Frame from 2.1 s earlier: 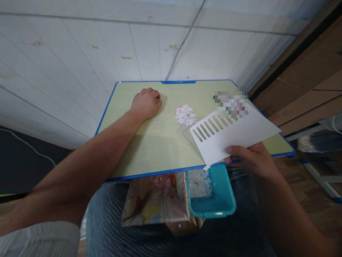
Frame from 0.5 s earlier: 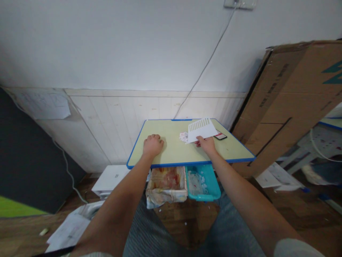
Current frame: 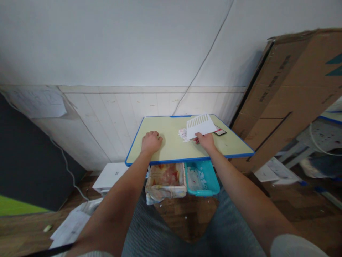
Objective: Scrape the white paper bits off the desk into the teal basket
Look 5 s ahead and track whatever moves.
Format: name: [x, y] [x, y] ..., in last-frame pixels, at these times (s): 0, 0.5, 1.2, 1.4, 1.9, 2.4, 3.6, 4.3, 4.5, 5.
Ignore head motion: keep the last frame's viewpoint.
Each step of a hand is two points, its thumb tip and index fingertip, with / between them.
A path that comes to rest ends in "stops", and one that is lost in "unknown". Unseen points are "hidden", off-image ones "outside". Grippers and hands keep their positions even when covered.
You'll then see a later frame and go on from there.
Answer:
white slotted plastic panel: [200, 126] [201, 126] [200, 126] [202, 126] [202, 128] [205, 127] [211, 132] [208, 130] [209, 130] [212, 132]
white paper scrap: hidden hidden [184, 142] [185, 143] [185, 144] [185, 144] hidden hidden [189, 145] [191, 146]
left hand: [159, 138]/[158, 136] [159, 138]/[158, 136] [169, 130]/[170, 127] stops
right hand: [196, 134]/[196, 136] [195, 133]/[196, 135] [192, 135]/[197, 142] [194, 136]/[198, 143] [196, 138]/[197, 145] [197, 138]/[199, 145] [200, 141]/[201, 149] [199, 140]/[201, 148] [199, 140]/[202, 149] [202, 142]/[205, 150]

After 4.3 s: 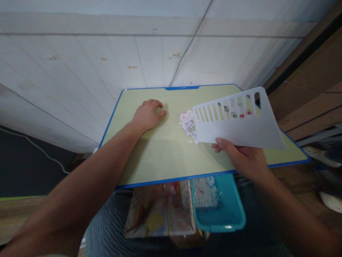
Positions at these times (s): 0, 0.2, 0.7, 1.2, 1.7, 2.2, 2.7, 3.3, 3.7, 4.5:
white slotted plastic panel: [237, 122] [241, 122] [246, 126] [253, 127] [254, 129] [251, 133] [246, 138] [251, 121] [246, 119] [242, 120]
white paper scrap: hidden [198, 146] [202, 147] [203, 145] [205, 148] [207, 160] [210, 171] hidden hidden hidden
right hand: [217, 138]/[219, 152] [217, 139]/[222, 154] [223, 143]/[227, 157] [227, 144]/[229, 158] [228, 146]/[232, 161] [227, 147]/[233, 164] [225, 153]/[233, 166] [226, 135]/[230, 151] [223, 134]/[229, 149] [222, 135]/[229, 151]

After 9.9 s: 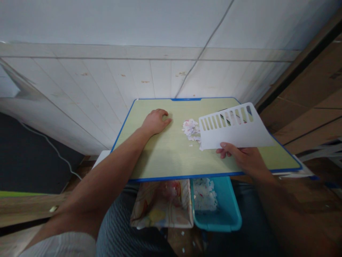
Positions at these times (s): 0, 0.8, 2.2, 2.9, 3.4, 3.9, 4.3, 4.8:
white paper scrap: [201, 148] [201, 150] [202, 149] [202, 149] [203, 148] [203, 147] [204, 154] [203, 157]

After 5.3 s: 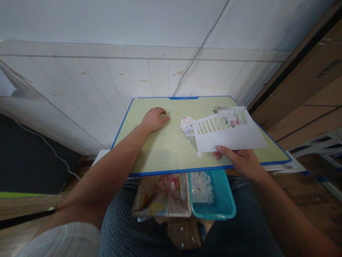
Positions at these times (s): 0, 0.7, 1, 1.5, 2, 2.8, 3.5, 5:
white slotted plastic panel: [228, 133] [228, 137] [228, 136] [229, 135] [232, 124] [228, 132] [228, 132] [225, 134]
white paper scrap: hidden hidden hidden hidden [200, 143] [201, 153] [200, 154] [200, 156]
right hand: [214, 145]/[221, 158] [218, 148]/[225, 158] [218, 147]/[225, 158] [218, 145]/[225, 157] [216, 137]/[220, 146] [214, 143]/[222, 155] stops

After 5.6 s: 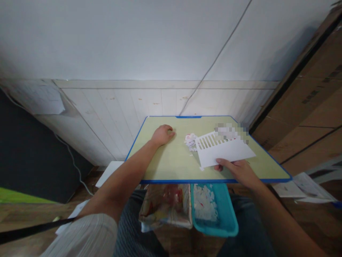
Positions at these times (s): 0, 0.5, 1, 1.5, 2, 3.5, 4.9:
white slotted plastic panel: [223, 148] [223, 150] [224, 146] [224, 146] [225, 147] [228, 153] [228, 145]
right hand: [214, 156]/[219, 167] [214, 155]/[220, 167] [213, 156]/[220, 166] [214, 156]/[221, 167] [214, 157]/[221, 168] [216, 164]/[224, 174] [213, 157]/[224, 171]

